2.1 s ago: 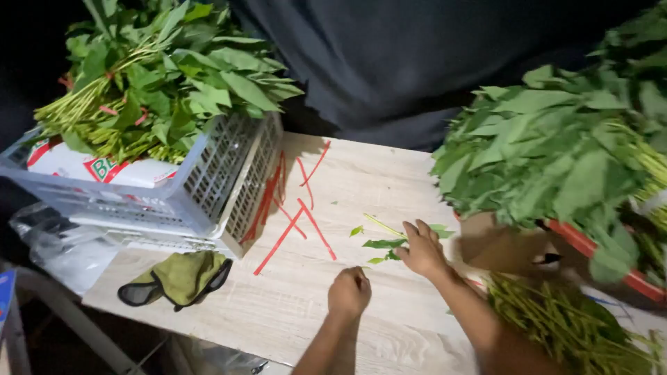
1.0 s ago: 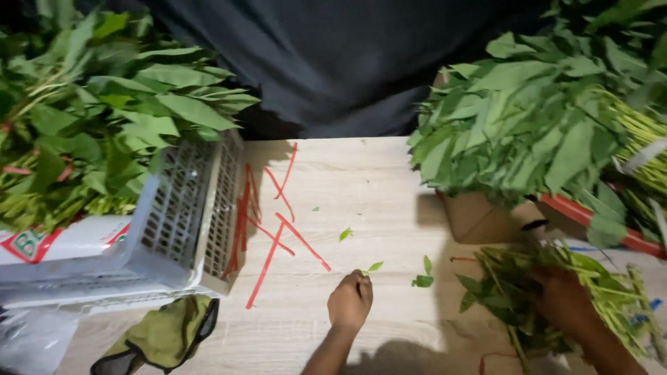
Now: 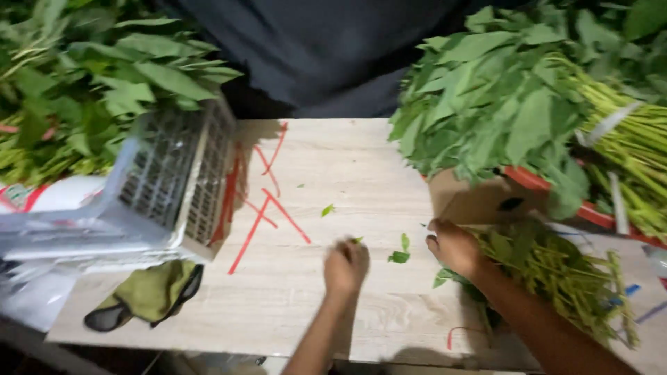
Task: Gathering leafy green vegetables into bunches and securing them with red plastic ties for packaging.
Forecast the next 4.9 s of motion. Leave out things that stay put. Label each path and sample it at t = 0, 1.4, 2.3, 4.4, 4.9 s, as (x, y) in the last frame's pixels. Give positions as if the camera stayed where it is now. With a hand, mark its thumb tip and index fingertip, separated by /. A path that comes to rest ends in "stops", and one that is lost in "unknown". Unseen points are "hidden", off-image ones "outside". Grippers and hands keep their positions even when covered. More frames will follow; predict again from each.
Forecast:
bunch of leafy greens: (537, 115) (537, 115) (537, 115) (514, 117) (527, 114)
thin red plastic tie: (269, 170) (270, 158) (260, 181) (339, 204) (339, 204)
left hand: (357, 242)/(355, 251) (270, 162)/(267, 173) (246, 212)/(247, 215) unknown
right hand: (427, 237)/(430, 229) (405, 273)/(397, 269) (412, 266)/(405, 242) (552, 156)/(613, 80) (554, 148)/(610, 110)

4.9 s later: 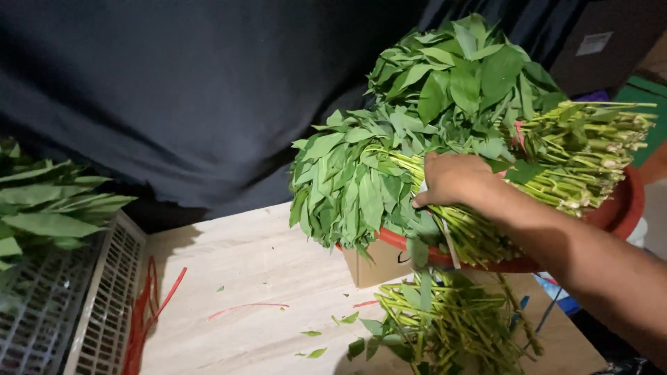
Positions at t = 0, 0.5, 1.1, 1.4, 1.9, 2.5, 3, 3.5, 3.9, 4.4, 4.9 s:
bunch of leafy greens: (391, 182) (396, 187) (389, 186) (395, 181) (302, 108) (263, 196) (272, 241) (250, 250) (285, 247) (259, 204) (258, 261)
white plastic tie: (424, 190) (424, 190) (415, 177) (411, 169) (333, 105) (291, 221) (286, 269) (255, 272) (284, 267) (263, 241) (261, 298)
thin red plastic tie: (248, 305) (248, 305) (248, 305) (248, 305) (248, 305) (251, 306) (253, 306) (204, 329) (204, 329) (227, 344) outside
right hand: (409, 209)/(438, 171) (413, 149)/(434, 156) (409, 154)/(425, 167) (403, 157)/(412, 161) (339, 82)/(336, 64) (284, 207)/(291, 206) (296, 256)/(303, 252) (271, 251)/(272, 228) (289, 272)/(288, 275) (256, 255)/(282, 228) (266, 314)/(278, 287)

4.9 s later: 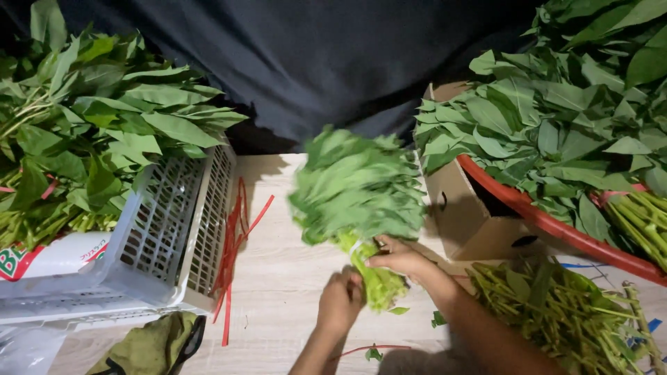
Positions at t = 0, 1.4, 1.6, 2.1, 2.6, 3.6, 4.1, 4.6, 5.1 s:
bunch of leafy greens: (362, 208) (344, 214) stops
left hand: (352, 290)/(359, 284) (355, 259)/(356, 259) (357, 258)/(354, 261) (354, 256)/(351, 257) (356, 255)/(352, 251) (356, 258)/(349, 254) (355, 257)/(349, 253) (353, 259)/(347, 257) (350, 259)/(342, 258)
right hand: (365, 263)/(373, 238) (364, 246)/(359, 242) (362, 245)/(359, 243) (355, 246)/(352, 243) (358, 245)/(355, 242) (359, 246)/(356, 243) (358, 249)/(356, 247) (352, 254)/(356, 250) (354, 246)/(359, 246)

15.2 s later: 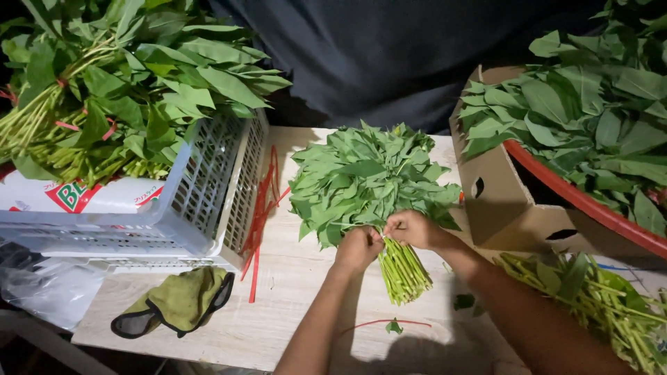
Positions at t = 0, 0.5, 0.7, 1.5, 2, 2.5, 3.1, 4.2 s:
white plastic tie: (379, 234) (381, 235) (377, 233) (383, 235) (383, 235) (392, 231) (396, 208) (421, 280)
left hand: (382, 245)/(379, 246) (382, 244)/(383, 246) (381, 241)/(380, 242) (378, 244)/(378, 246) (357, 262)/(358, 260) (365, 236)/(375, 242) (353, 214)/(361, 214) (442, 284)/(440, 282)
right hand: (389, 235)/(387, 233) (391, 239)/(395, 239) (387, 237)/(389, 235) (403, 233)/(399, 235) (429, 227)/(428, 230) (388, 272)/(418, 235) (391, 271)/(426, 235) (452, 267)/(441, 273)

